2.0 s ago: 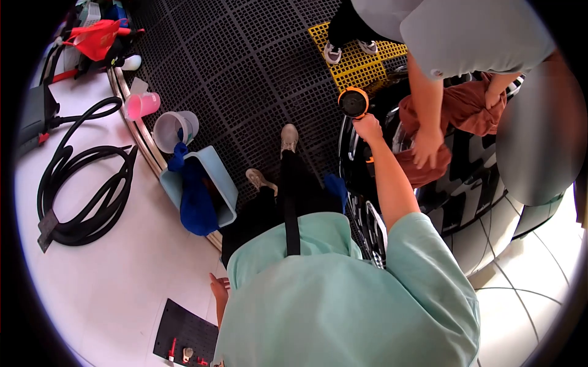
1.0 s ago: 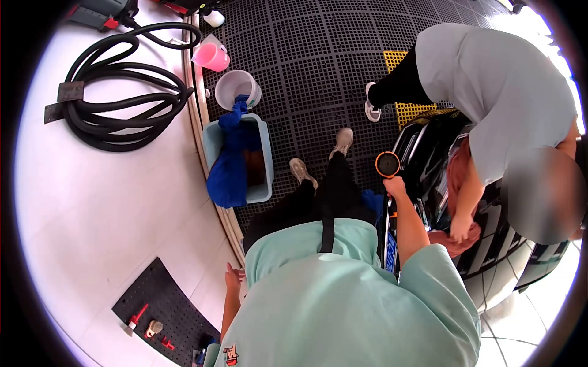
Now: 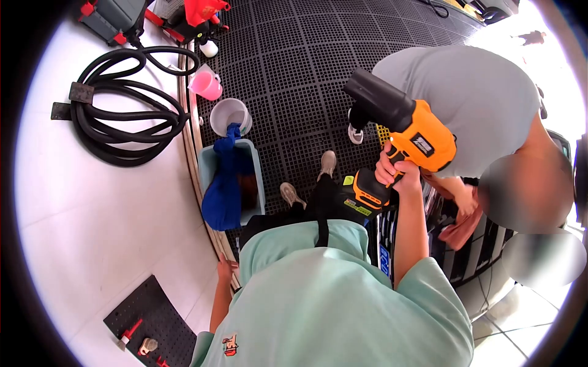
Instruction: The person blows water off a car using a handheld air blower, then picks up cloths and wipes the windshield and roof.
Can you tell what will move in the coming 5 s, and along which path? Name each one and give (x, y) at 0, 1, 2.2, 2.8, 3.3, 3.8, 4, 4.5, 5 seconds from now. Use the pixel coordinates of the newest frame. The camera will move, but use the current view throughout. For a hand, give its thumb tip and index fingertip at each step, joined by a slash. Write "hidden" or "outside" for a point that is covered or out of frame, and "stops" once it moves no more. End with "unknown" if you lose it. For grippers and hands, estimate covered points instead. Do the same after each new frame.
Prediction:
orange and black cordless air blower: (415, 136) outside outside hidden outside outside outside outside hidden
left hand: (220, 252)/(236, 265) (235, 169)/(253, 189) (210, 5)/(213, 10) outside outside outside outside outside outside
right hand: (400, 164)/(387, 149) (418, 16)/(404, 3) outside unknown

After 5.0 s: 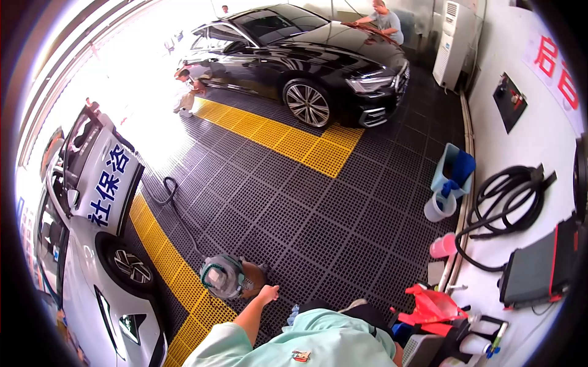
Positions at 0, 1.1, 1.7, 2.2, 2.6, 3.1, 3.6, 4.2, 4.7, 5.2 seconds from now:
dark blue cloth: hidden (285, 88) (264, 50) (242, 38) (226, 34) (236, 26) (247, 36) (232, 46) (209, 65) (204, 54)
light blue cloth: (293, 316) (293, 316) (293, 316) (293, 316) (293, 316) (293, 316) (293, 316) (225, 82) (214, 80) (214, 73)
left hand: (279, 286)/(278, 296) (284, 112)/(292, 115) (261, 74)/(267, 74) (249, 59)/(248, 60) (223, 51)/(215, 53) (230, 41)/(233, 41) (225, 61)/(225, 63) (219, 70)/(219, 71) (206, 68)/(207, 68) (214, 74)/(215, 74)
right hand: (389, 346)/(388, 343) (301, 106)/(297, 110) (278, 56)/(277, 56) (243, 41)/(242, 43) (231, 36)/(229, 37) (239, 27)/(237, 28) (246, 40)/(245, 41) (235, 48)/(234, 51) (211, 69)/(210, 72) (207, 61)/(206, 62)

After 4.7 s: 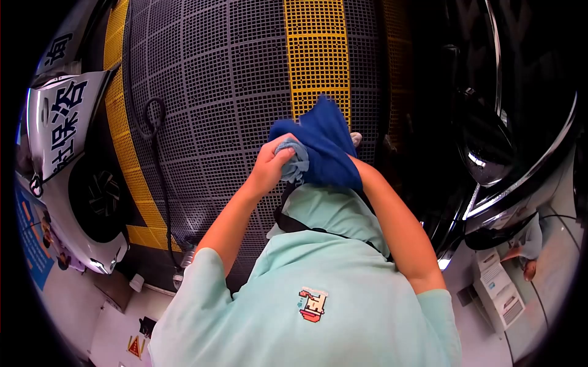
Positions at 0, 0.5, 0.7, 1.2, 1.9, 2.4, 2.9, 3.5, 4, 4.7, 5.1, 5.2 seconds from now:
dark blue cloth: (323, 145) (382, 117) (401, 166) (413, 274) (434, 296) (424, 308) (415, 304) (423, 237) (414, 242) (432, 247) (441, 256) (438, 258)
light blue cloth: (294, 161) (339, 92) (379, 128) (430, 244) (454, 281) (462, 269) stops
gray-purple cloth: hidden hidden hidden (258, 135) (410, 234) (449, 273) (450, 285) (450, 285) (450, 285) (452, 283) (450, 305) (453, 308)
left hand: (291, 150)/(299, 151) (300, 184)/(307, 174) (295, 171)/(300, 163) (260, 125)/(270, 124) (462, 246)/(457, 236) (474, 293)/(478, 284) (444, 326)/(438, 316) (467, 272)/(464, 259) (450, 263)/(456, 254) (460, 269)/(467, 267) (474, 279)/(485, 271) (477, 287)/(484, 281)
right hand: (311, 162)/(302, 148) (355, 90)/(338, 101) (407, 138)/(390, 138) (457, 272)/(453, 260) (456, 308)/(467, 302) (452, 327)/(456, 324) (454, 334)/(457, 329) (446, 295)/(451, 285) (447, 296)/(449, 295) (458, 290)/(456, 294) (462, 313)/(464, 307) (466, 317)/(467, 310)

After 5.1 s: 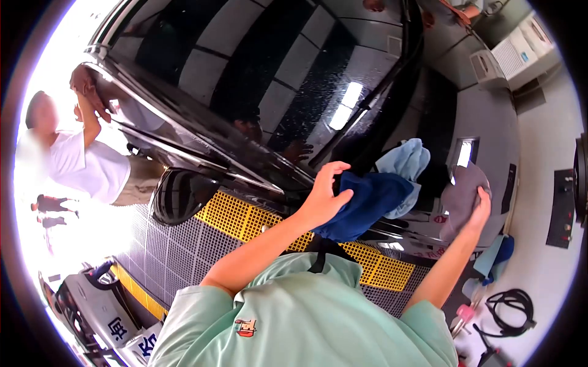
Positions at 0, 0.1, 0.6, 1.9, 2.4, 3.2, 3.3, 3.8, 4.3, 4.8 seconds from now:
gray-purple cloth: (463, 200) (452, 210) (264, 172) (237, 151) (154, 95) (141, 88) (152, 95) (295, 179) (318, 217) (321, 201)
left hand: (349, 195)/(347, 167) (344, 202)/(347, 179) (250, 185)/(273, 180) (195, 221)/(202, 231) (207, 228)/(210, 235) (208, 230)/(214, 236) (209, 233)/(214, 240) (225, 245)/(231, 259) (284, 246)/(285, 236) (336, 220)/(328, 211)
right hand: (479, 187)/(477, 174) (472, 197)/(467, 183) (225, 177)/(233, 149) (216, 145)/(206, 121) (133, 91)/(125, 71) (112, 81)/(104, 70) (128, 93)/(119, 79) (274, 187)/(258, 173) (311, 206)/(308, 196) (361, 262)/(359, 256)

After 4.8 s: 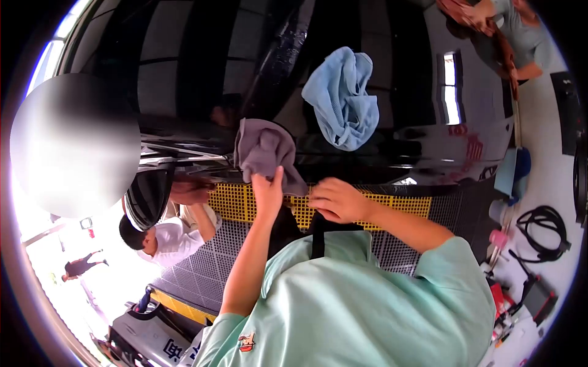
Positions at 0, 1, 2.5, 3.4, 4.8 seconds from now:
dark blue cloth: (336, 149) (336, 149) (297, 225) (299, 222) (245, 258)
gray-purple cloth: (267, 154) hidden (322, 109) stops
left hand: (281, 168)/(271, 161) (256, 264)/(255, 253) (289, 243)/(293, 229) (261, 263)/(263, 251) (186, 309)/(182, 301)
right hand: (322, 208)/(312, 201) (318, 212)/(320, 210) (301, 244)/(298, 236) (298, 255)/(293, 236) (198, 291)/(196, 287)

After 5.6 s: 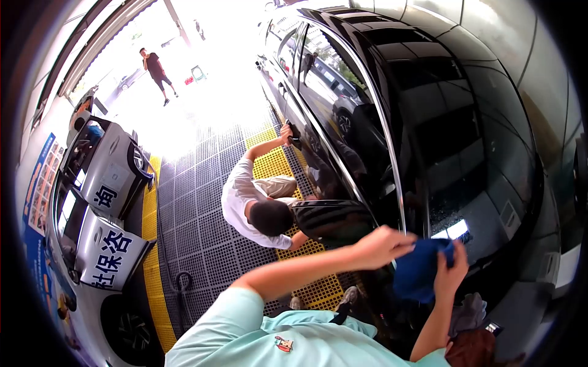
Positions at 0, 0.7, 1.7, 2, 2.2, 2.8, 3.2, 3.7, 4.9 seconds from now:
dark blue cloth: (423, 269) (444, 204) (435, 122) (435, 114) (460, 175) (435, 110) (462, 253) (439, 80) (523, 186)
left hand: (412, 246)/(416, 236) (377, 64)/(366, 54) (376, 54)/(367, 45) (374, 50)/(367, 40) (379, 51)/(370, 42) (378, 50)/(369, 43) (376, 48)/(369, 41) (382, 51)/(372, 45) (394, 57)/(379, 53)
right hand: (442, 250)/(454, 239) (438, 190)/(440, 180) (433, 82)/(437, 72) (435, 88)/(445, 84) (463, 154)/(475, 150) (423, 87)/(440, 83) (485, 223)/(490, 231) (429, 61)/(440, 55) (532, 160)/(533, 164)

